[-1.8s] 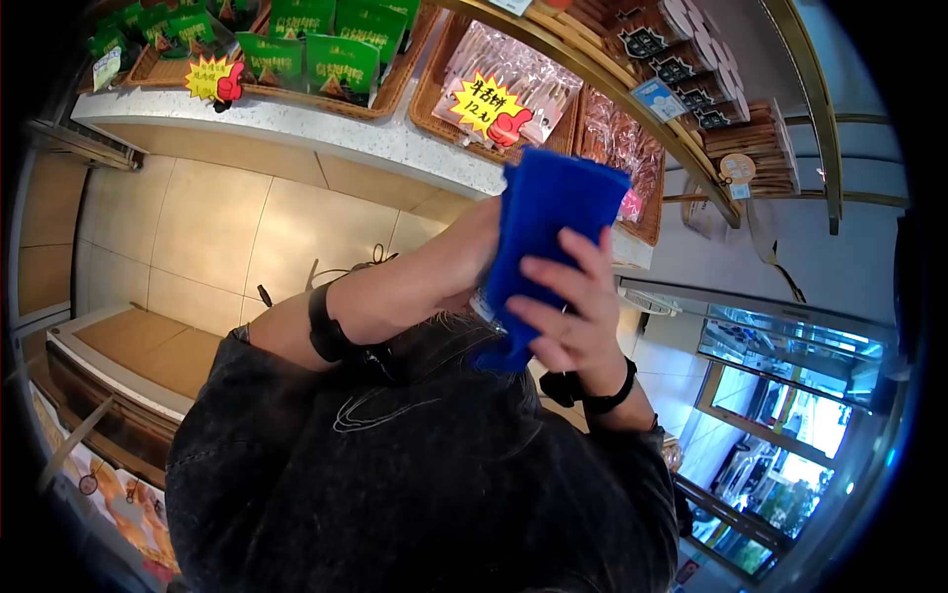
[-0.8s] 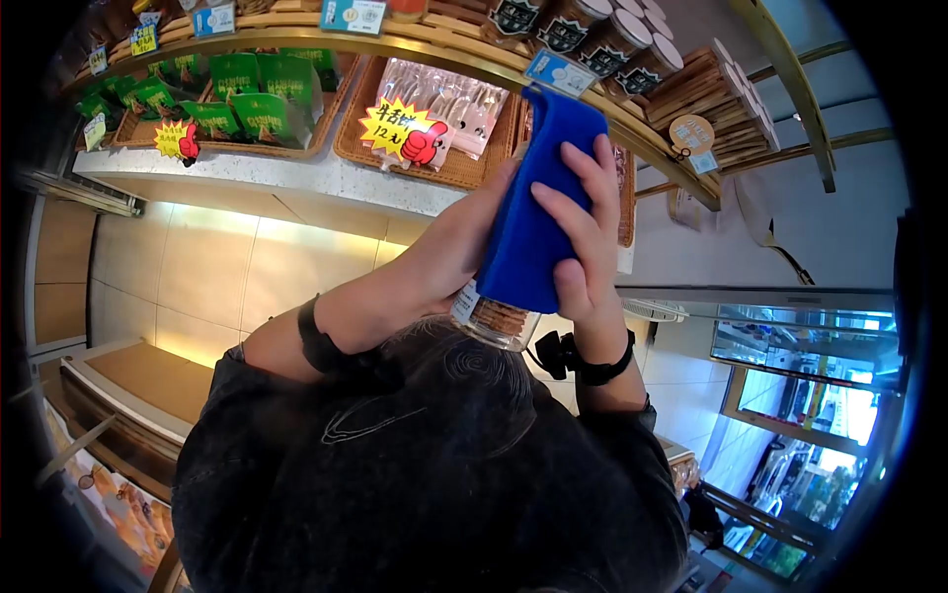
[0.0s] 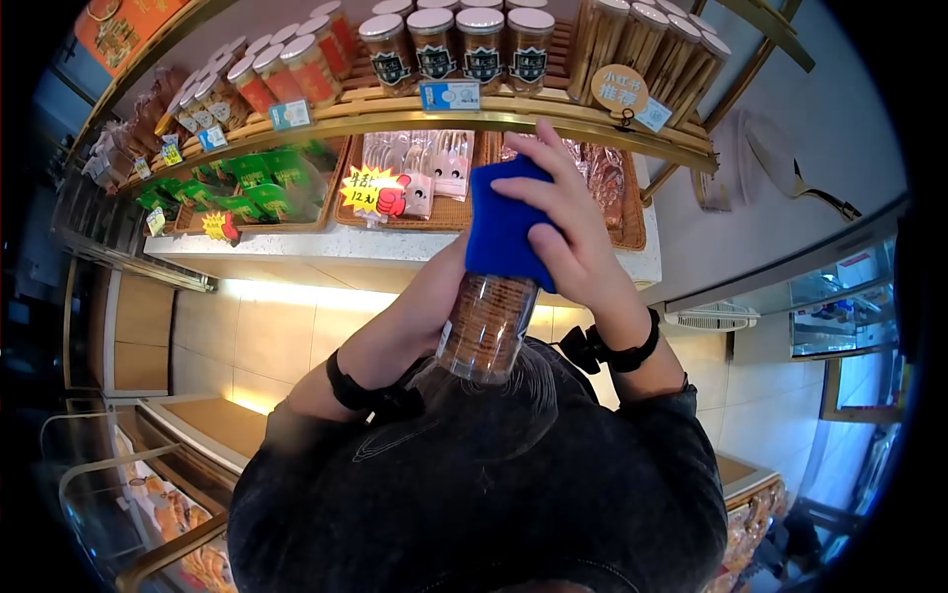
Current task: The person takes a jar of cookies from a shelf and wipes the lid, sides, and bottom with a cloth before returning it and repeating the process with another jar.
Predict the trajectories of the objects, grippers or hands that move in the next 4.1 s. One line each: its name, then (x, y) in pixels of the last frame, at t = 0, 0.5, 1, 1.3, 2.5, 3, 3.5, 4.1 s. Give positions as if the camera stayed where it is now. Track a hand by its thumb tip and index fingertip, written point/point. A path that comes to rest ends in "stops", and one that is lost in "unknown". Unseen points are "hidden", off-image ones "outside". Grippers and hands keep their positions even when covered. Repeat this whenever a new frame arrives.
clear cookie jar with silver lid: (496, 289) (505, 286) (457, 278) (408, 260) (449, 203) (443, 163) (482, 170) (480, 224)
blue cloth: (508, 222) (523, 222) (488, 214) (420, 203) (518, 237) (496, 192) (518, 157) (492, 177)
left hand: (475, 213)/(524, 224) (463, 215)/(510, 214) (405, 194)/(474, 202) (373, 184)/(431, 190) (400, 222)/(438, 147) (402, 175)/(435, 145) (507, 213)/(459, 136) (498, 250)/(484, 185)
right hand: (522, 233)/(495, 188) (538, 235)/(524, 181) (492, 247)/(478, 198) (423, 240)/(404, 203) (526, 221)/(510, 176) (490, 200)/(508, 146) (532, 94)/(487, 92) (486, 200)/(479, 145)

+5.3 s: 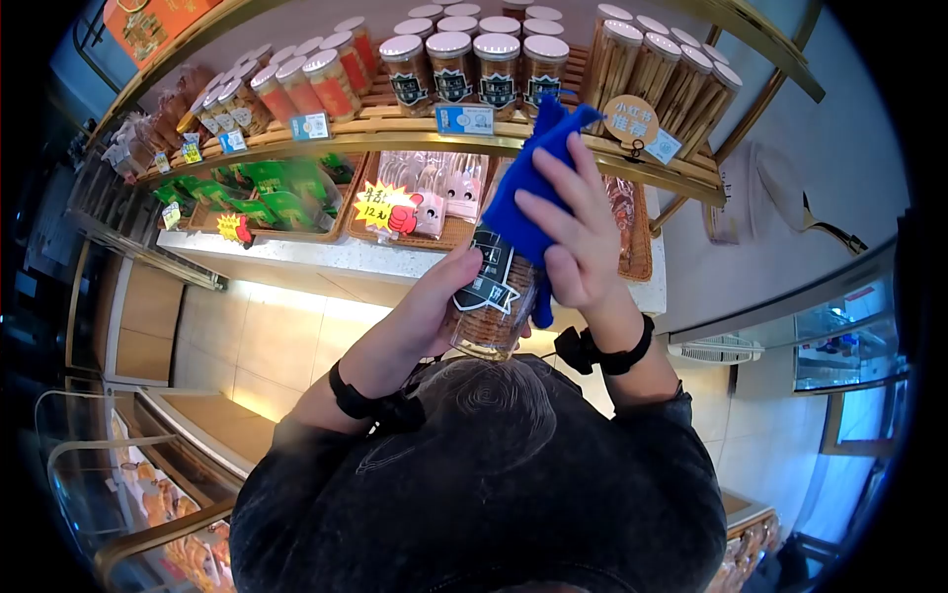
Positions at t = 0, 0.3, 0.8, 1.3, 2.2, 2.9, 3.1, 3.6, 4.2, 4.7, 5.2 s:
clear cookie jar with silver lid: (504, 267) (480, 255) (417, 212) (429, 241) (451, 222) (478, 218) (496, 266) (474, 252) (449, 247) (444, 265) (437, 245)
blue cloth: (536, 193) (510, 232) (449, 266) (482, 282) (449, 236) (495, 249) (507, 201) (493, 238) (487, 213) (457, 295) (425, 296)
left hand: (466, 244)/(516, 237) (442, 240)/(498, 238) (393, 226)/(427, 203) (408, 258)/(416, 215) (405, 207)/(460, 201) (450, 208)/(488, 196) (458, 220)/(493, 204) (432, 205)/(495, 208) (401, 202)/(470, 201) (398, 230)/(454, 218) (379, 211)/(446, 205)
right hand: (538, 255)/(510, 205) (522, 289)/(494, 242) (464, 318)/(436, 273) (477, 274)/(479, 215) (472, 278)/(448, 226) (512, 319)/(477, 293) (531, 271)/(501, 234) (513, 306)/(487, 274) (489, 258)/(471, 216) (473, 326)/(445, 301) (451, 327)/(418, 299)

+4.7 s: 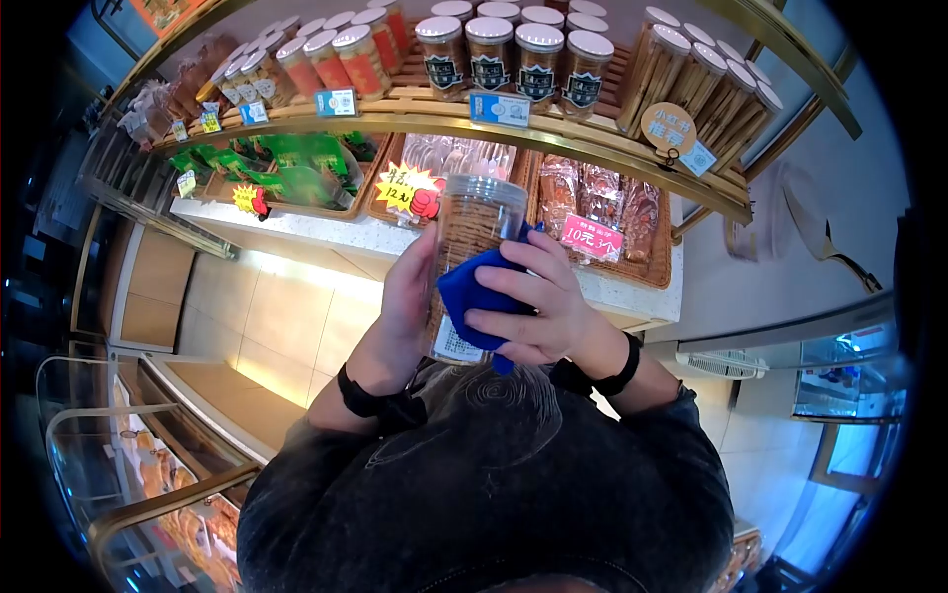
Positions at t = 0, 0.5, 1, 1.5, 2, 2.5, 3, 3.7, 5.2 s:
clear cookie jar with silver lid: (474, 264) (468, 242) (524, 320) (490, 307) (491, 319) (545, 304) (543, 313) (529, 294) (387, 152)
blue cloth: (487, 299) (454, 297) (646, 238) (513, 276) (531, 304) (606, 272) (640, 261) (567, 308) (425, 212)
left hand: (429, 223)/(489, 216) (410, 201)/(481, 201) (501, 374)/(527, 255) (512, 347)/(501, 245) (528, 339)/(524, 267) (543, 346)/(551, 254) (532, 366)/(548, 276) (554, 333)/(545, 273) (334, 120)/(381, 82)
right hand: (500, 331)/(475, 305) (478, 330)/(446, 300) (600, 297)/(624, 184) (520, 339)/(510, 249) (517, 299)/(509, 253) (598, 196)/(568, 213) (609, 278)/(602, 219) (558, 267)/(556, 241) (396, 220)/(443, 161)

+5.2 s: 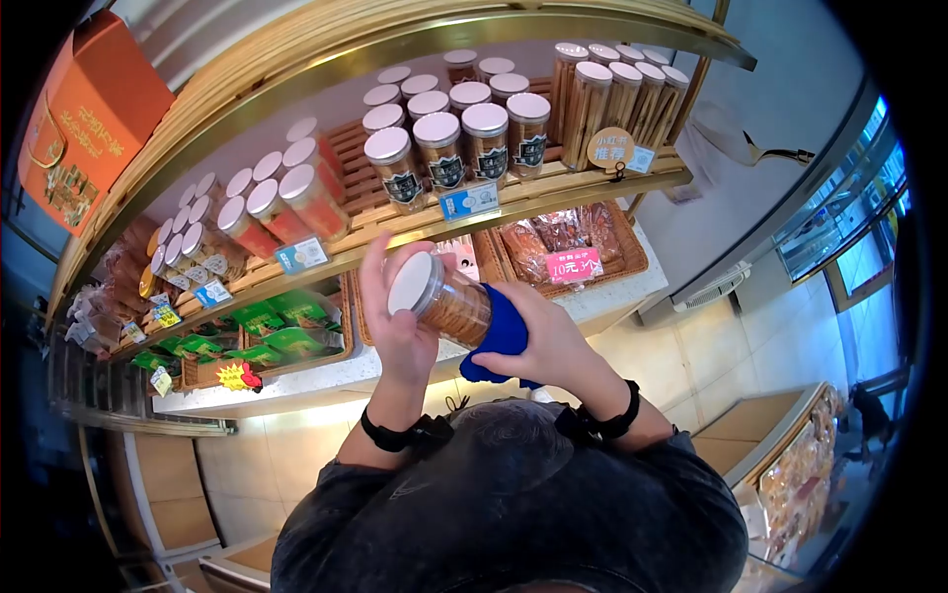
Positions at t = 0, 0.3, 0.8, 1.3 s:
clear cookie jar with silver lid: (449, 304) (472, 315) (481, 325) (539, 291)
blue cloth: (502, 338) (500, 345) (545, 377) (563, 328)
left hand: (401, 300)/(402, 235) (471, 318)/(461, 271) (436, 298)/(444, 250) (546, 299)/(521, 241)
right hand: (481, 357)/(490, 285) (475, 332)/(491, 285) (524, 360)/(481, 326) (577, 285)/(557, 268)

